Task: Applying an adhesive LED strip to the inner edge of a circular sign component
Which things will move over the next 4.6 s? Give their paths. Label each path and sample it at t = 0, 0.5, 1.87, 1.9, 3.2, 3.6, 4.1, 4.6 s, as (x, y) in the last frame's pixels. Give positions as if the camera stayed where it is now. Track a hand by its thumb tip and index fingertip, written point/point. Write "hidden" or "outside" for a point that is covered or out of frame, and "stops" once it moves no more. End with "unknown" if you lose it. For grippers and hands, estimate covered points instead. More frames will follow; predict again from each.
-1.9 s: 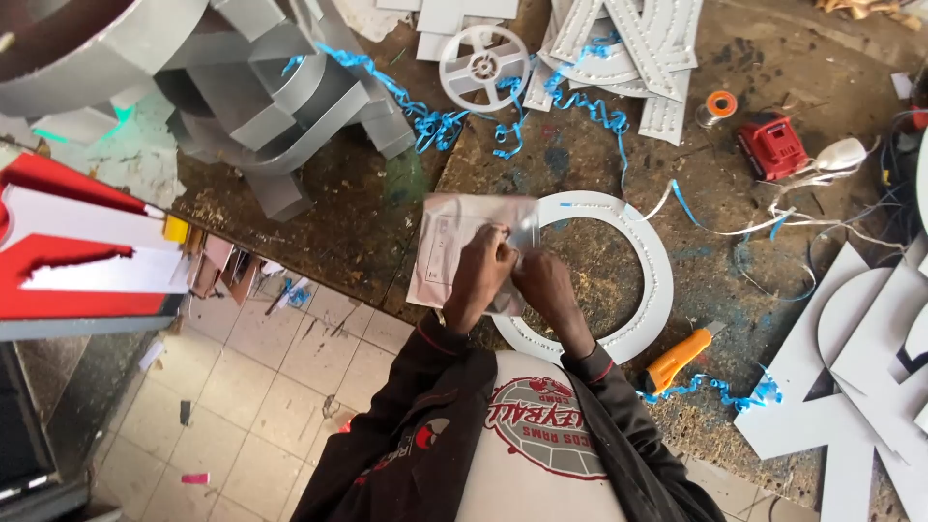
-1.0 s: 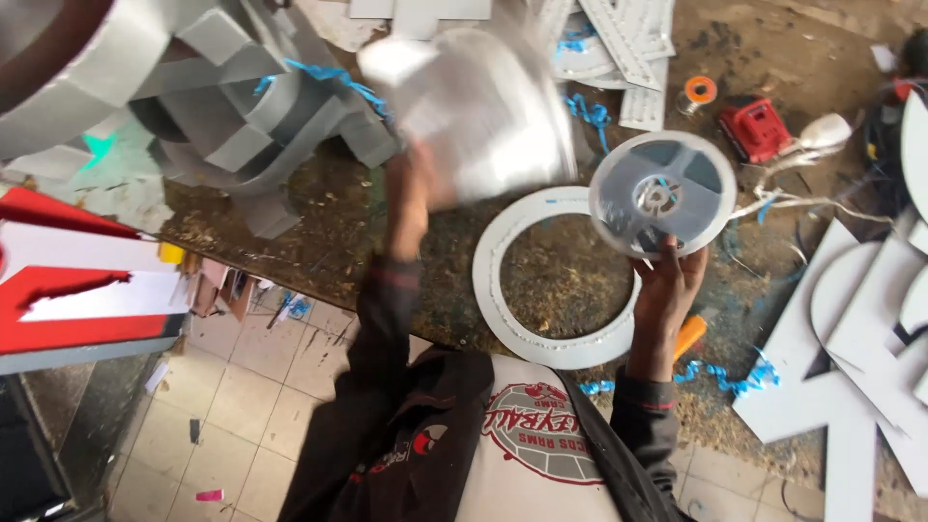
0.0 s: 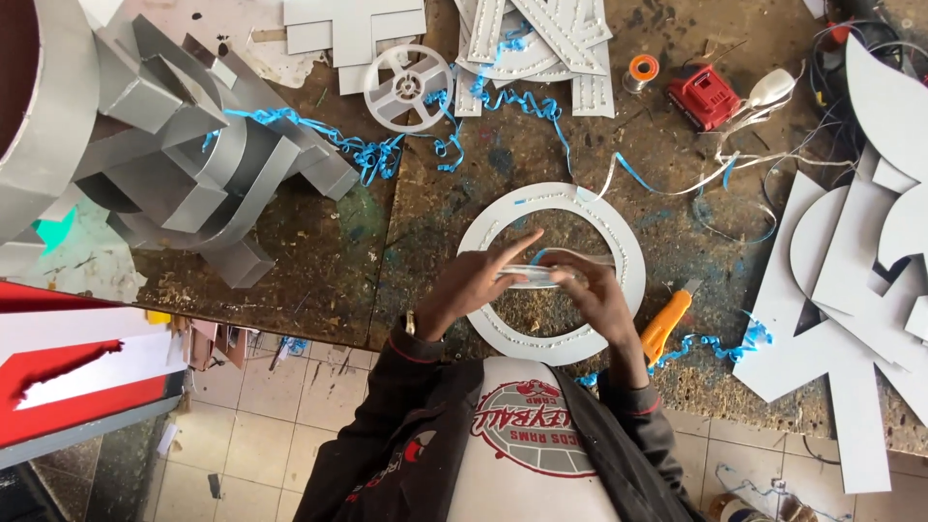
white reel wound with blue-backed LED strip: (531, 276) (530, 296) (580, 235) (579, 234) (574, 247) (570, 247) (586, 252) (603, 256)
left hand: (521, 282)/(537, 232) (520, 282)/(530, 258) (562, 266)/(584, 243) (560, 266)/(584, 245) (573, 289)/(580, 256) (584, 302)/(584, 257) (605, 307)/(606, 265) (618, 301)/(642, 269)
right hand: (548, 278)/(536, 254) (554, 255)/(552, 262) (564, 260)/(569, 258) (564, 259)/(569, 258) (586, 265)/(596, 256) (576, 268)/(594, 254) (593, 293)/(617, 251) (643, 284)/(650, 267)

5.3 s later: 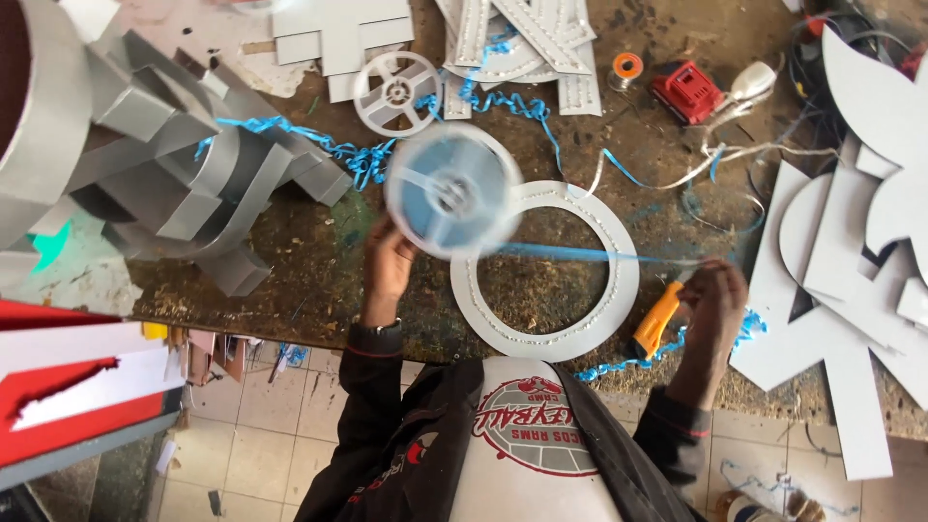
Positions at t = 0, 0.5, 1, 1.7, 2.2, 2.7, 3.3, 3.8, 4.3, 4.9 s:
white reel wound with blue-backed LED strip: (452, 191) (475, 170) (447, 226) (422, 199) (389, 227) (307, 66) (408, 47) stops
white LED strip with blue backing: (566, 252) (494, 310) (603, 295) (485, 323) (616, 247) (545, 180) (472, 257) (382, 281) (410, 273) (430, 277)
left hand: (402, 216)/(403, 200) (439, 206)/(434, 201) (388, 240)/(392, 228) (406, 225)/(406, 218) (340, 248)/(341, 245) (314, 126)/(330, 123) (393, 226)/(406, 229) (463, 258)/(469, 263) (535, 270)/(536, 247) (557, 256)/(548, 270)
right hand: (703, 270)/(698, 270) (473, 269)/(464, 265) (721, 230)/(711, 247) (544, 321)/(526, 336) (792, 231)/(782, 259) (619, 308)/(630, 271) (580, 308)/(580, 276) (551, 263)/(544, 240) (540, 249)/(539, 222) (564, 283)/(565, 275)

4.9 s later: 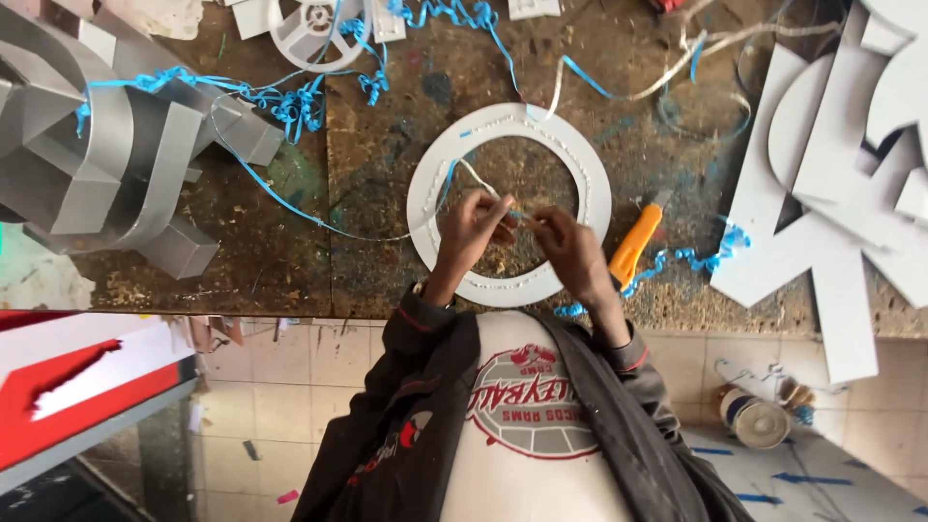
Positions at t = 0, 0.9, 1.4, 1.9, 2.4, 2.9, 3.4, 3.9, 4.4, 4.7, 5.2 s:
white LED strip with blue backing: (377, 239) (389, 216) (388, 219) (387, 218) (388, 219) (387, 224) (386, 222) (387, 221) (386, 223) (389, 228) (379, 238)
orange utility knife: (635, 244) (635, 244) (654, 230) (648, 207) (641, 195) (640, 190) (637, 192) (640, 202) (655, 220) (670, 221) (670, 221)
left hand: (512, 199)/(507, 215) (624, 164)/(628, 166) (622, 177)/(611, 169) (624, 155)/(623, 158) (621, 169)/(616, 171) (618, 173)/(614, 175) (618, 175)/(614, 177) (620, 172)/(614, 174) (619, 166)/(615, 166) (589, 208)/(587, 207) (571, 233)/(575, 222)
right hand: (525, 227)/(528, 217) (691, 182)/(708, 182) (646, 228)/(661, 215) (638, 212)/(637, 207) (633, 193)/(636, 209) (630, 193)/(638, 204) (629, 195)/(639, 203) (630, 203)/(638, 210) (635, 217)/(654, 219) (622, 204)/(614, 203) (579, 231)/(578, 227)

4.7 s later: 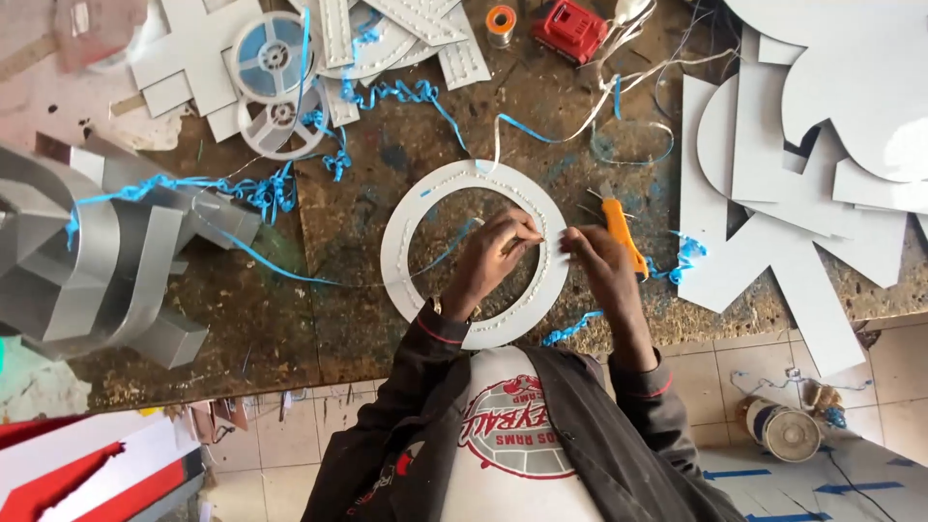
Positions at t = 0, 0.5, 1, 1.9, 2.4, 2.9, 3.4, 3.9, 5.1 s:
white LED strip with blue backing: (355, 284) (346, 295) stops
left hand: (538, 238)/(536, 237) (524, 263)/(527, 253) (526, 263)/(524, 247) (503, 262)/(510, 250) (506, 260)/(513, 255) (506, 265)/(518, 258) (502, 259)/(511, 255) (506, 262)/(514, 256) (510, 266)/(515, 262)
right hand: (568, 230)/(565, 230) (533, 260)/(532, 256) (536, 248)/(524, 254) (511, 266)/(509, 264) (511, 268)/(511, 264) (512, 267)/(512, 264) (510, 268)/(508, 265) (511, 266)/(512, 265) (513, 274)/(524, 260)

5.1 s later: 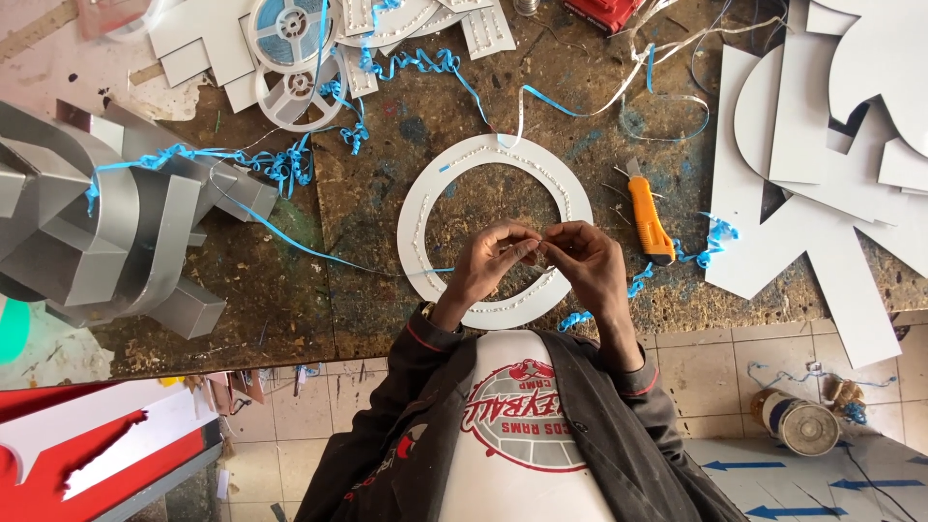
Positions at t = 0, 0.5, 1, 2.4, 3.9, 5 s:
white LED strip with blue backing: (370, 270) (369, 271) (372, 272) (373, 272) (365, 269) (381, 250)
left hand: (533, 241)/(538, 238) (526, 245)/(536, 246) (531, 240)/(537, 242) (527, 238)/(532, 238) (473, 217)/(478, 211) (535, 247)/(534, 235)
right hand: (537, 248)/(548, 235) (534, 249)/(543, 239) (539, 244)/(541, 239) (533, 247)/(534, 241) (598, 232)/(597, 230) (594, 243)/(586, 237)

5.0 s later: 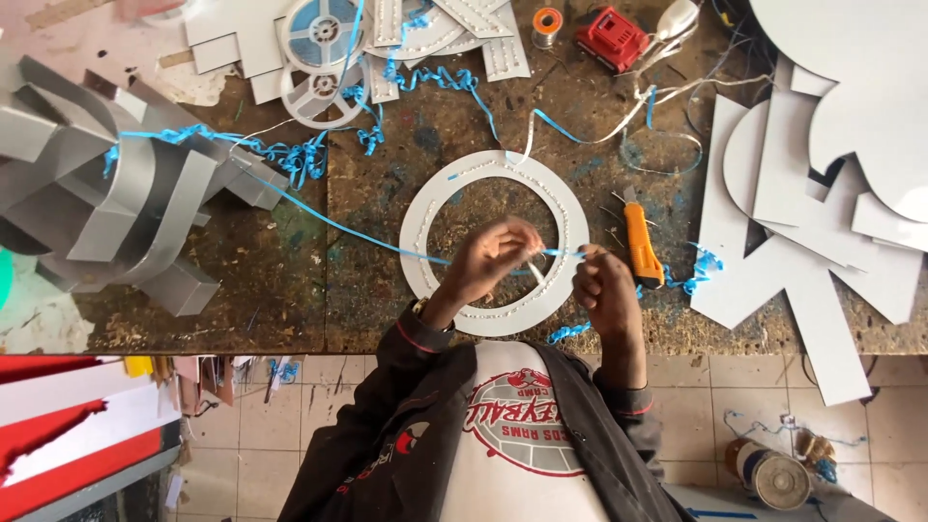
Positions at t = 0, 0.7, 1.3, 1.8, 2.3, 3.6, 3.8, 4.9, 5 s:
white LED strip with blue backing: (384, 244) (317, 228) (339, 274) (344, 270) (350, 282) (358, 257) (357, 255) (364, 257) (364, 258)
left hand: (532, 254)/(532, 243) (340, 273)/(347, 269) (408, 266)/(412, 258) (407, 246)/(412, 239) (418, 256)/(425, 242) (414, 191)/(417, 199) (415, 192)/(418, 199) (424, 196)/(426, 202) (426, 196)/(428, 202)
right hand: (587, 259)/(579, 252) (503, 318)/(493, 294) (441, 253)/(436, 259) (431, 228)/(433, 232) (441, 230)/(447, 230) (446, 172)/(460, 170) stops

